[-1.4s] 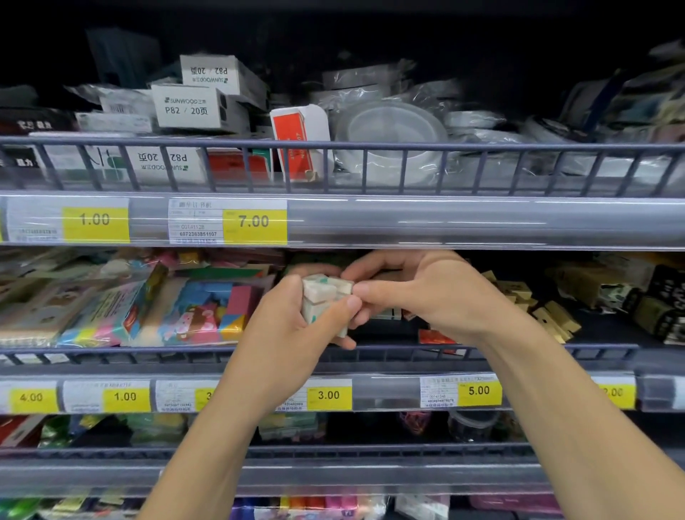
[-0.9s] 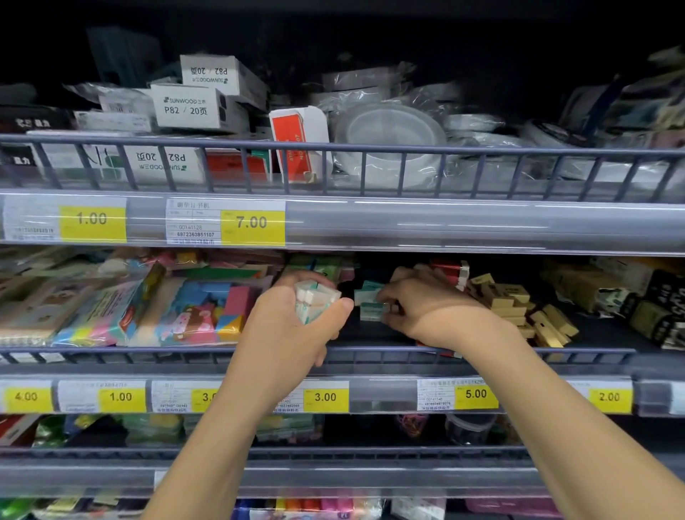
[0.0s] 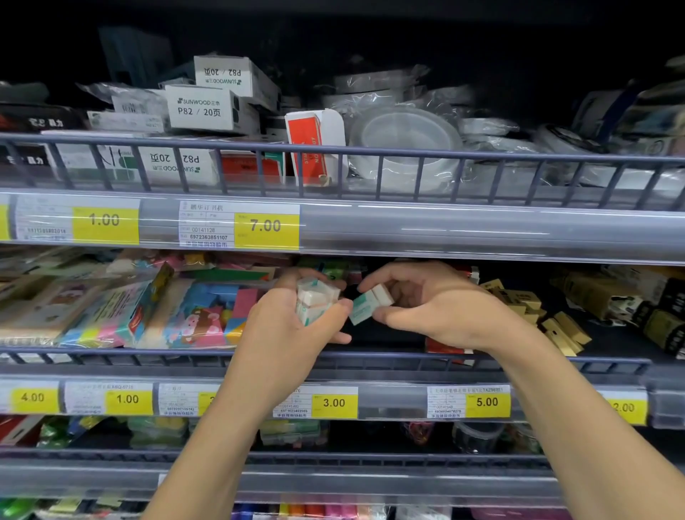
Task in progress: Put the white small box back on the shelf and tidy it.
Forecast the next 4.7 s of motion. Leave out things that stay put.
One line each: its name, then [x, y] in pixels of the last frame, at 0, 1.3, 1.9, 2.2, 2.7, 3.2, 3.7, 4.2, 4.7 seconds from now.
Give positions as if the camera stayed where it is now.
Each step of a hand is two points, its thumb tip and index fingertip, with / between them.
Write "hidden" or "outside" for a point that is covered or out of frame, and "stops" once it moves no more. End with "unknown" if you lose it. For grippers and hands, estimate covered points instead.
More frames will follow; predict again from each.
bunch of small white-and-teal boxes: [315, 301] [317, 306] [303, 316] [296, 391] outside outside outside hidden outside
small white-and-teal box: [370, 305] [341, 294] [328, 301] [322, 374] hidden hidden hidden hidden hidden
small white-and-teal box: hidden [376, 298] [397, 292] [428, 380] outside outside outside outside outside
left hand: [344, 301]/[335, 309] [349, 306]/[326, 346] [340, 317]/[327, 308] [333, 400]/[326, 381] outside outside outside unknown
right hand: [372, 315]/[357, 291] [380, 310]/[376, 303] [397, 292]/[382, 283] [425, 374]/[407, 367] outside outside outside outside outside

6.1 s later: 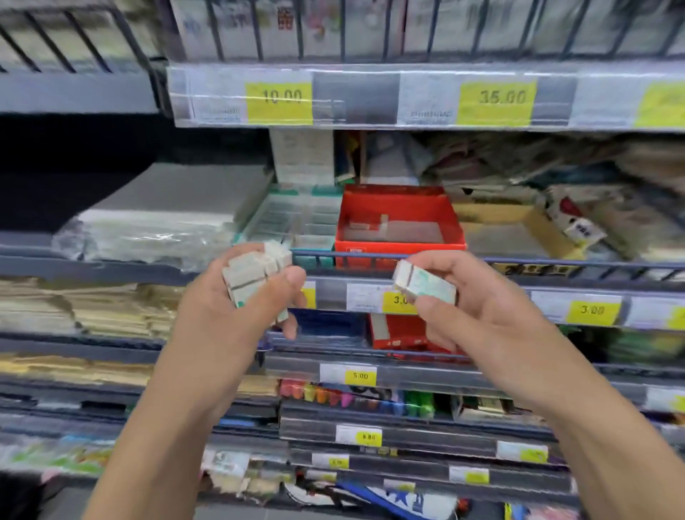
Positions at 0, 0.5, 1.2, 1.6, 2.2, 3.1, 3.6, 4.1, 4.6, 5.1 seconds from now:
bunch of small white-and-teal boxes: [254, 279] [205, 255] [169, 235] [176, 225] [156, 213] [160, 212] [182, 219] [167, 209] [167, 204] [163, 203]
small white-and-teal box: [278, 256] [227, 233] [190, 215] [195, 213] [261, 210] [257, 239] stops
small white-and-teal box: [425, 284] [320, 215] [309, 239] [292, 235] [292, 235] [292, 235] hidden hidden hidden hidden
small white-and-teal box: hidden hidden hidden hidden hidden hidden [198, 210] [268, 179] [303, 225] [301, 241]
left hand: [293, 273]/[287, 268] [254, 244]/[242, 247] [201, 231]/[208, 228] [205, 231]/[211, 214] [196, 215]/[185, 210] [200, 213]/[187, 209] [214, 230]/[216, 217] [199, 201]/[208, 212] [195, 207]/[198, 206] [193, 195]/[191, 200]
right hand: [422, 299]/[403, 271] [311, 216]/[306, 203] [302, 243]/[299, 236] [230, 180]/[243, 192] [279, 199]/[277, 202] [258, 228]/[283, 230] [215, 218]/[212, 206] [242, 150]/[249, 164] [287, 218]/[290, 220] [281, 231]/[295, 234]

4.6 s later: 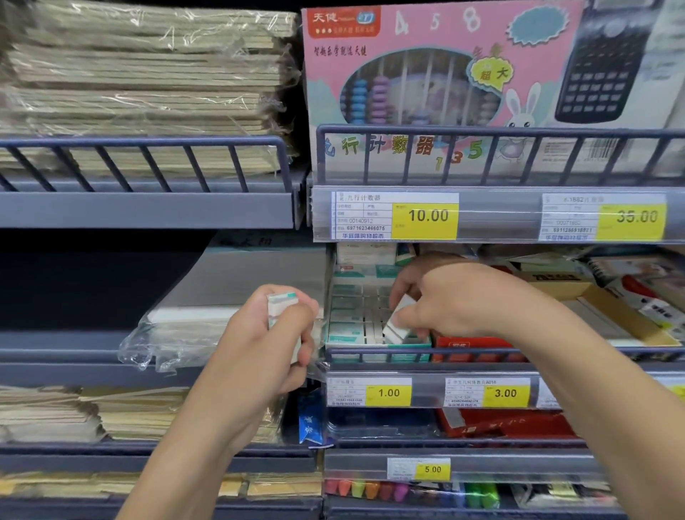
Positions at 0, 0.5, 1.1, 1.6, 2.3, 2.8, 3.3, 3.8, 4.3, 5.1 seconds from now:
bunch of small white-and-teal boxes: [283, 313] [281, 314] [281, 312] [286, 313] [305, 327] [304, 327] [284, 321] [283, 323] [291, 327] hidden
small white-and-teal box: [400, 319] [392, 334] [394, 334] [397, 334] hidden hidden [402, 332] stops
small white-and-teal box: hidden hidden hidden hidden [365, 322] [365, 329] [360, 282] [358, 282] hidden hidden
small white-and-teal box: hidden hidden hidden hidden hidden hidden hidden hidden [299, 315] [364, 316]
left hand: [311, 315]/[316, 314] [312, 304]/[311, 309] [311, 301]/[310, 310] [319, 301]/[317, 312] [351, 309]/[350, 330] [342, 307]/[339, 328] [300, 315]/[313, 308] [298, 312]/[309, 312] [303, 292]/[326, 314] [341, 306]/[343, 309]
right hand: [386, 314]/[389, 316] [374, 325]/[388, 328] [392, 339]/[392, 334] [422, 333]/[389, 348] [354, 340]/[370, 315] [375, 339]/[363, 310] [362, 279]/[357, 268] [351, 286]/[346, 281] [324, 327]/[314, 299] [366, 337]/[360, 298]

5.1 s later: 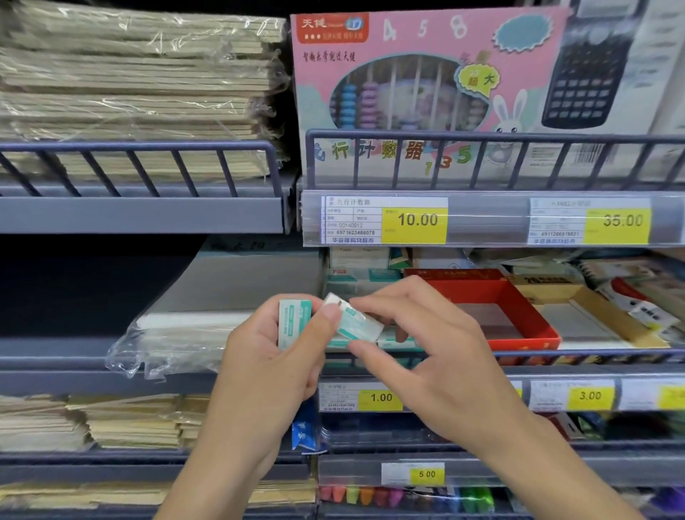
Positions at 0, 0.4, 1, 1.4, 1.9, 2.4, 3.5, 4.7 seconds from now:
small white-and-teal box: [354, 321] [401, 283] [387, 289] hidden hidden hidden hidden hidden
small white-and-teal box: [294, 323] [290, 306] [300, 307] [302, 309] [327, 309] [375, 283] [340, 299] hidden
left hand: [331, 311]/[334, 314] [303, 298]/[320, 298] [306, 312]/[304, 288] [316, 318]/[300, 293] [344, 326]/[331, 305] [354, 356]/[350, 336] [345, 351]/[347, 339] outside
right hand: [357, 342]/[351, 303] [405, 290]/[393, 272] [384, 287]/[375, 288] [349, 277]/[338, 270] [344, 302]/[327, 300] [380, 282]/[362, 273] [340, 303]/[332, 291] outside

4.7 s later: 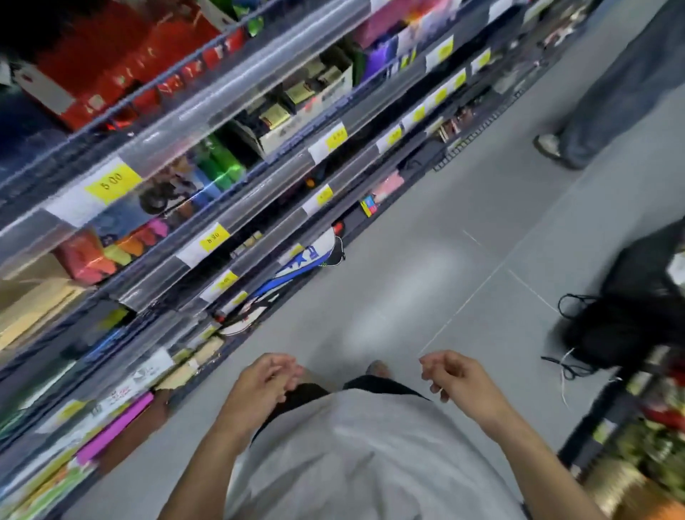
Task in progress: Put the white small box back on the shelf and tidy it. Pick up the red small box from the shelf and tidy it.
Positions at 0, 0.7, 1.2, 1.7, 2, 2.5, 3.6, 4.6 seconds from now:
left hand: [290, 368]/[295, 364] [393, 263]/[397, 261] [465, 127]/[457, 136] [495, 23]/[500, 18] outside outside outside outside
right hand: [430, 370]/[421, 367] [525, 257]/[518, 251] [566, 197]/[560, 191] [582, 47]/[575, 42] outside outside outside outside

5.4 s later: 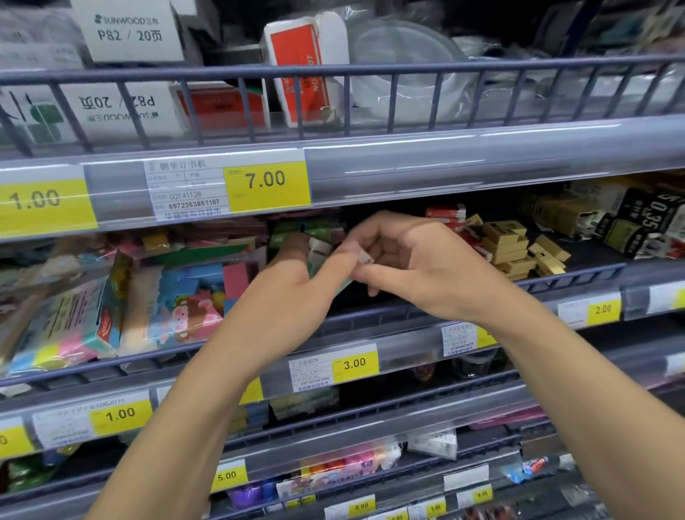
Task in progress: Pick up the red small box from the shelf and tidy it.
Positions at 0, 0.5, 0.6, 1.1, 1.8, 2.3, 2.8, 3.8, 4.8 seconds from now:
small white-and-teal box: [318, 253] [325, 249] [320, 247] [318, 247] [315, 250] [302, 247] [324, 252] [306, 245] [321, 253]
small white-and-teal box: [356, 261] [332, 252] [326, 249] [323, 247] [320, 252] [307, 249] [328, 256] [310, 248] [327, 256]
small white-and-teal box: hidden [375, 240] [375, 240] [375, 240] [375, 241] [363, 241] [349, 252] [311, 250] [331, 254]
small red box: [399, 266] [399, 266] [399, 266] [388, 261] [391, 269] [391, 269] [385, 262] [368, 246] [343, 254]
left hand: [349, 239]/[324, 272] [342, 245]/[347, 254] [336, 243]/[340, 247] [342, 241]/[340, 242] [334, 248]/[328, 248] [342, 237]/[321, 243] [362, 250]/[337, 278] [335, 246]/[327, 239] [359, 261]/[344, 249]
right hand: [355, 271]/[345, 254] [365, 260]/[361, 229] [399, 249]/[383, 229] [388, 265]/[370, 257] [384, 244]/[384, 240] [379, 243]/[360, 229] [358, 256]/[340, 241] [371, 249]/[366, 231] [421, 267]/[394, 264]

